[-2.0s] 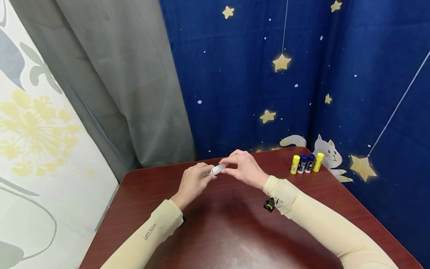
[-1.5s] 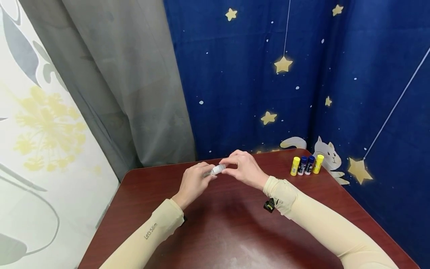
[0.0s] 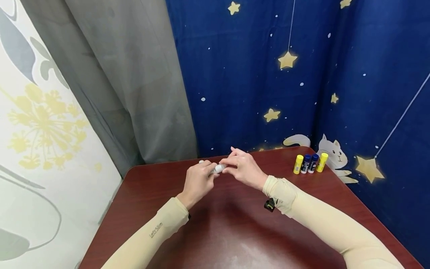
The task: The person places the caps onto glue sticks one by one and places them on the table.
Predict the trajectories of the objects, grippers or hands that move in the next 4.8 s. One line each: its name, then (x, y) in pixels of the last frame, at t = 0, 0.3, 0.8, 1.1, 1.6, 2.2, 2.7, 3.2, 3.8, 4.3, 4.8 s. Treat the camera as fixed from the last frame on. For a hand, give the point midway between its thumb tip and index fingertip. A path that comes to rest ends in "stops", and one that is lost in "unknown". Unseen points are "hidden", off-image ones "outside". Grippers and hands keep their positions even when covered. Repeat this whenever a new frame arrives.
white glue stick: (216, 170) (217, 170) (216, 166) (227, 164) (257, 157) (275, 152) (279, 157) (284, 162) (286, 164) stops
whitish glue stick cap: (221, 167) (221, 168) (227, 161) (239, 159) (268, 153) (282, 146) (282, 150) (286, 155) stops
left hand: (214, 171) (213, 172) (216, 168) (209, 167) (202, 169) (194, 168) (188, 166) (185, 168) (186, 168) (186, 167) (182, 166)
right hand: (217, 168) (217, 168) (222, 162) (234, 161) (263, 154) (278, 147) (280, 152) (284, 159) (285, 159) (284, 158) (263, 153)

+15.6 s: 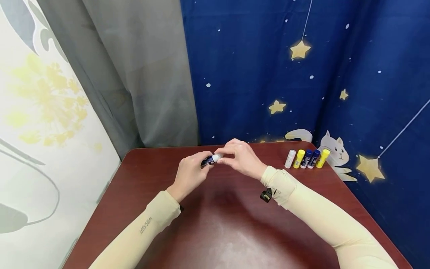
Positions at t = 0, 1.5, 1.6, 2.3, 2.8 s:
dark blue glue stick: (210, 161) (262, 144) (264, 144) (276, 156) (279, 160)
clear glue stick cap: (218, 157) (269, 137) (270, 138) (280, 149) (281, 153)
left hand: (209, 161) (201, 155) (201, 155) (198, 156) (198, 157)
right hand: (212, 159) (264, 137) (266, 138) (275, 149) (277, 154)

